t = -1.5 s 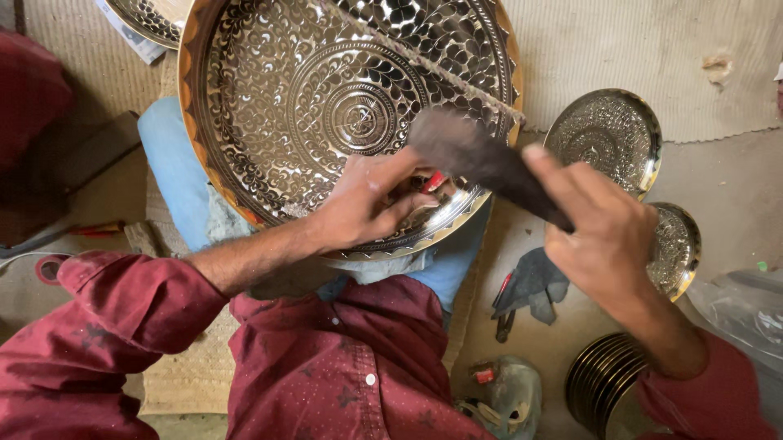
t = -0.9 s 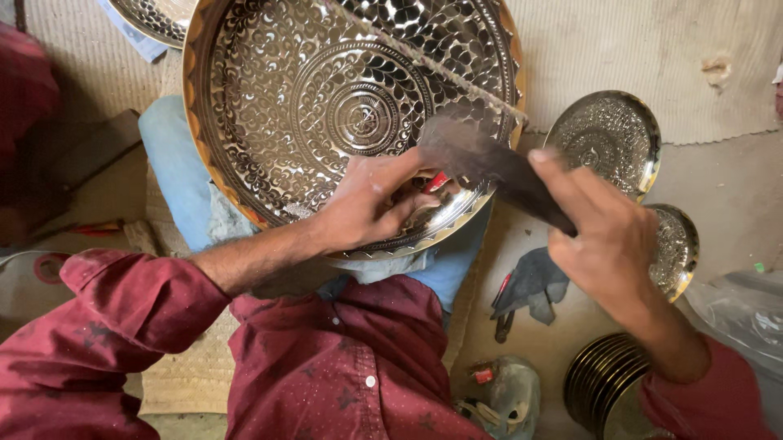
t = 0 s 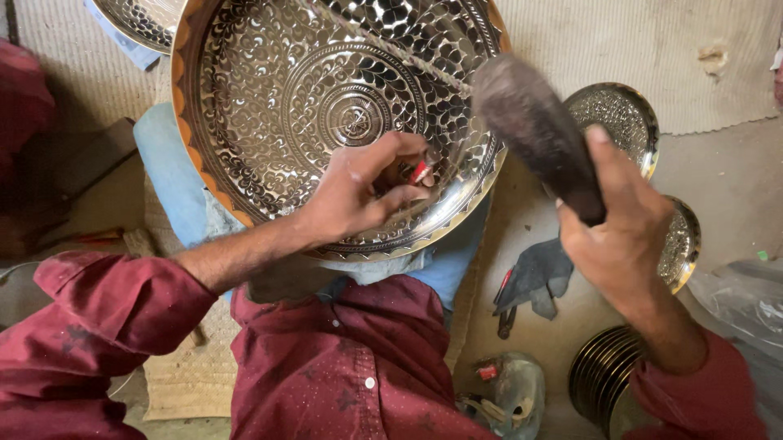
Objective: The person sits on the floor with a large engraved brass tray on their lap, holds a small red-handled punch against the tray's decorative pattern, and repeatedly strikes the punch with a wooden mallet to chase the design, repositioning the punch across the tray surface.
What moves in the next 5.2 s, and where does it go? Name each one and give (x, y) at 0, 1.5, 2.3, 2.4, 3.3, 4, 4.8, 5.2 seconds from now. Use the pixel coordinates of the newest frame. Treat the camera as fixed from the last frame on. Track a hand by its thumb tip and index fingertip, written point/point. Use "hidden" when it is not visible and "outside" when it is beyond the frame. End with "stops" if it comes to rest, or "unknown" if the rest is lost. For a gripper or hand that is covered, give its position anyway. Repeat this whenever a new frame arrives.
small red-handled punch: (420, 172) (404, 169) (410, 169) (410, 170) (444, 170) (455, 216) (454, 221) (457, 224)
dark wooden mallet: (544, 141) (533, 135) (507, 143) (524, 151) (549, 269) (565, 322) (526, 263) (529, 262)
left hand: (421, 187)/(424, 153) (403, 184)/(404, 148) (408, 181)/(418, 144) (406, 184)/(415, 145) (447, 193)/(471, 155) (429, 207)/(484, 214) (435, 216)/(491, 225) (434, 216)/(487, 228)
right hand: (569, 196)/(604, 136) (527, 200)/(563, 96) (542, 199)/(550, 117) (547, 202)/(550, 128) (470, 253)/(534, 240) (494, 307)/(568, 309) (497, 290)/(543, 278) (510, 294)/(564, 270)

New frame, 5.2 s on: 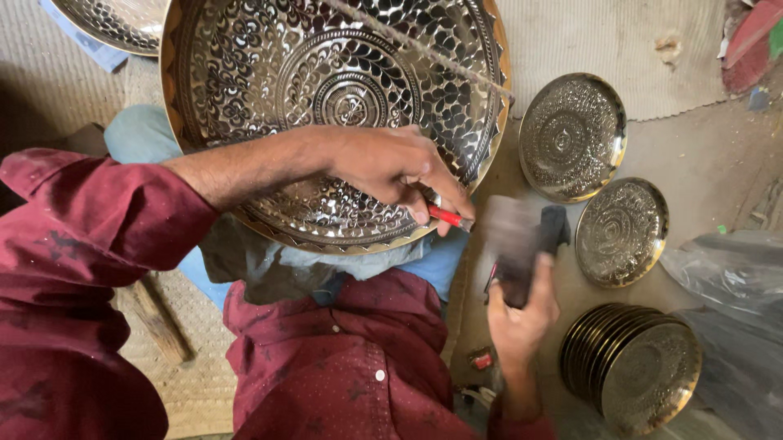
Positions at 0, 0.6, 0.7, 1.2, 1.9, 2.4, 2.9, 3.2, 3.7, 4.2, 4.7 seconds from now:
small red-handled punch: (445, 216) (447, 216) (447, 216) (447, 210) (389, 128) (347, 148) (350, 164) (350, 163) (347, 169) (356, 164) (361, 166)
dark wooden mallet: (514, 251) (519, 253) (543, 261) (516, 247) (512, 264) (517, 164) (433, 144) (492, 106) (422, 146) (431, 143) (469, 113)
left hand: (422, 210)/(475, 217) (421, 207)/(475, 217) (424, 213)/(476, 216) (420, 201)/(475, 208) (391, 140)/(400, 107) (356, 167)/(349, 128) (358, 180)/(353, 149) (351, 182)/(350, 149) (351, 182)/(347, 149) (358, 184)/(362, 147) (357, 180)/(360, 146)
right hand: (498, 283)/(548, 255) (501, 283)/(542, 258) (504, 283)/(537, 254) (503, 278)/(549, 249) (448, 244)/(481, 234) (474, 220)/(517, 187) (477, 172)/(472, 127) (485, 167)/(498, 124) (487, 165)/(458, 123) (491, 158)/(444, 129) (498, 168)/(461, 118)

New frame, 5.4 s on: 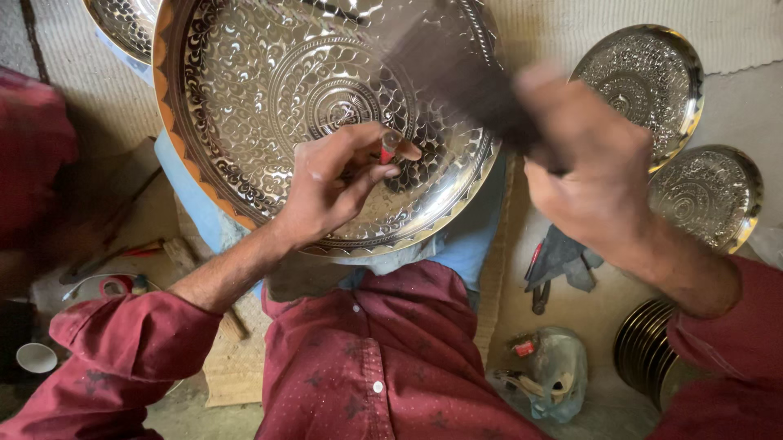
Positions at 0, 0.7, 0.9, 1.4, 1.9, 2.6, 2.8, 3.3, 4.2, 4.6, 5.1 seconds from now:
small red-handled punch: (387, 153) (375, 159) (377, 157) (379, 159) (385, 158) (389, 153) (389, 154) (374, 167) (377, 166) (381, 165) (384, 171)
dark wooden mallet: (480, 95) (449, 119) (450, 113) (452, 140) (505, 97) (480, 112) (487, 90) (460, 131) (471, 108) (474, 112) (469, 152)
left hand: (390, 164)/(391, 134) (378, 174)/(379, 138) (376, 175)/(376, 137) (381, 176)/(388, 142) (381, 177)/(387, 139) (387, 170)/(394, 138) (385, 170)/(385, 138) (383, 181)/(376, 150) (382, 179)/(377, 149) (385, 180)/(382, 147) (389, 181)/(391, 153)
right hand: (533, 134)/(497, 90) (515, 154)/(488, 113) (519, 154)/(470, 109) (518, 162)/(501, 99) (512, 168)/(514, 97) (531, 156)/(522, 84) (530, 154)/(507, 89) (534, 149)/(496, 105) (513, 155)/(494, 102) (518, 161)/(502, 102) (526, 161)/(494, 111)

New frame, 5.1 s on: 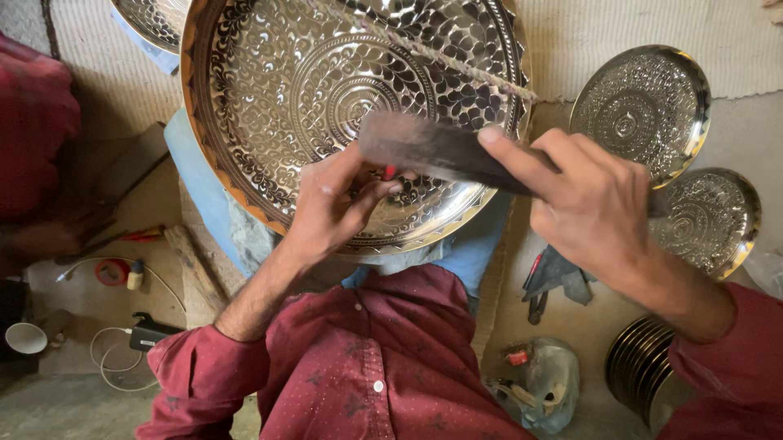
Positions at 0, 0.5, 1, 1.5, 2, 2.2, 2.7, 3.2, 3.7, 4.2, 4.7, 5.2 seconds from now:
small red-handled punch: (390, 172) (395, 169) (397, 172) (399, 159) (421, 165) (439, 191) (437, 217) (435, 219) (440, 212) (444, 213) stops
dark wooden mallet: (477, 159) (491, 131) (477, 158) (505, 107) (556, 244) (549, 244) (617, 365) (491, 253) (521, 248) (574, 254) (515, 243) (578, 266)
left hand: (394, 183)/(399, 155) (394, 178)/(402, 147) (392, 183)/(398, 163) (400, 173)/(403, 142) (414, 179)/(441, 148) (427, 201)/(465, 179) (421, 217)/(467, 220) (424, 220)/(466, 228) (420, 209)/(470, 211) (423, 209)/(469, 212) (422, 210)/(472, 216) (422, 211)/(467, 222)
right hand: (532, 172)/(506, 120) (535, 183)/(528, 108) (543, 183)/(511, 124) (549, 156)/(504, 106) (484, 240)/(528, 227) (479, 269)/(517, 259) (515, 297)/(600, 322) (501, 282)/(518, 273) (502, 275)/(553, 265) (507, 275)/(553, 252) (515, 275)/(547, 250) (508, 270)/(556, 254)

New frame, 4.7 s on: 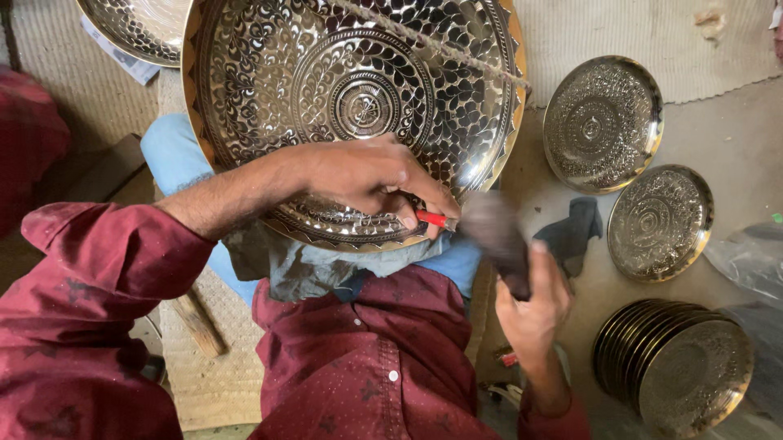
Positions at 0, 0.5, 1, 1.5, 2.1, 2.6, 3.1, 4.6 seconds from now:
small red-handled punch: (432, 219) (431, 223) (355, 181) (358, 204) (361, 210) (363, 208) (368, 205) (369, 200)
dark wooden mallet: (499, 244) (560, 262) (532, 232) (500, 176) (468, 175) (479, 181) (466, 151) (469, 159)
left hand: (409, 215)/(459, 218) (409, 217)/(453, 225) (372, 197)/(357, 162) (374, 222)/(355, 185) (375, 227)/(358, 191) (377, 226)/(360, 189) (377, 221)/(362, 184) (379, 216)/(367, 182)
right hand: (500, 277)/(531, 249) (494, 272)/(539, 252) (461, 243)/(483, 236) (504, 232)/(536, 164) (504, 193)/(470, 145) (529, 190)/(459, 145) (532, 196)/(468, 128) (531, 194)/(460, 132)

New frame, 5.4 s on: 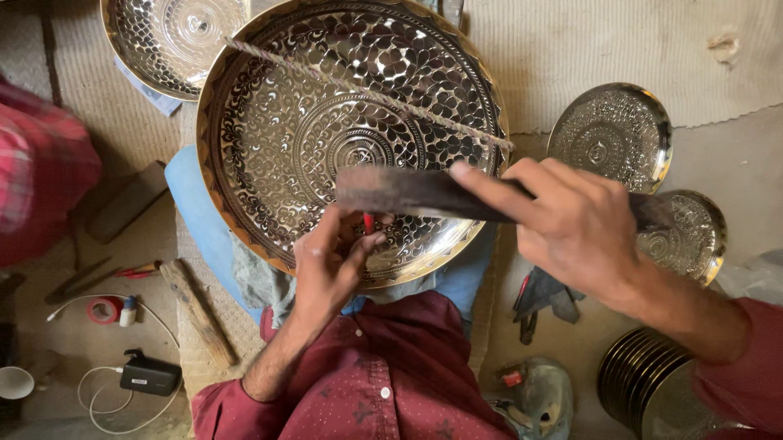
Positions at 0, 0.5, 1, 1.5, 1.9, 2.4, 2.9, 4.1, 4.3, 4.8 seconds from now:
small red-handled punch: (368, 222) (368, 224) (373, 221) (376, 225) (378, 224) (368, 219) (364, 223) (381, 222) stops
dark wooden mallet: (483, 199) (482, 204) (468, 177) (487, 205) (487, 204) (471, 173) (470, 204) (477, 199) (476, 199) (481, 189)
left hand: (374, 233)/(370, 211) (377, 234)/(370, 208) (377, 233)/(373, 205) (381, 233)/(380, 207) (384, 234)/(383, 206) (374, 233)/(369, 205) (379, 231)/(367, 205) (385, 241)/(377, 204) (385, 243)/(377, 204) (386, 238)/(385, 202)
right hand: (514, 192)/(464, 169) (516, 211)/(466, 159) (522, 214)/(471, 161) (526, 213)/(473, 160) (535, 209)/(469, 166) (533, 209)/(480, 160) (534, 221)/(467, 175) (536, 233)/(485, 166) (536, 232)/(484, 170) (526, 228)/(478, 155)

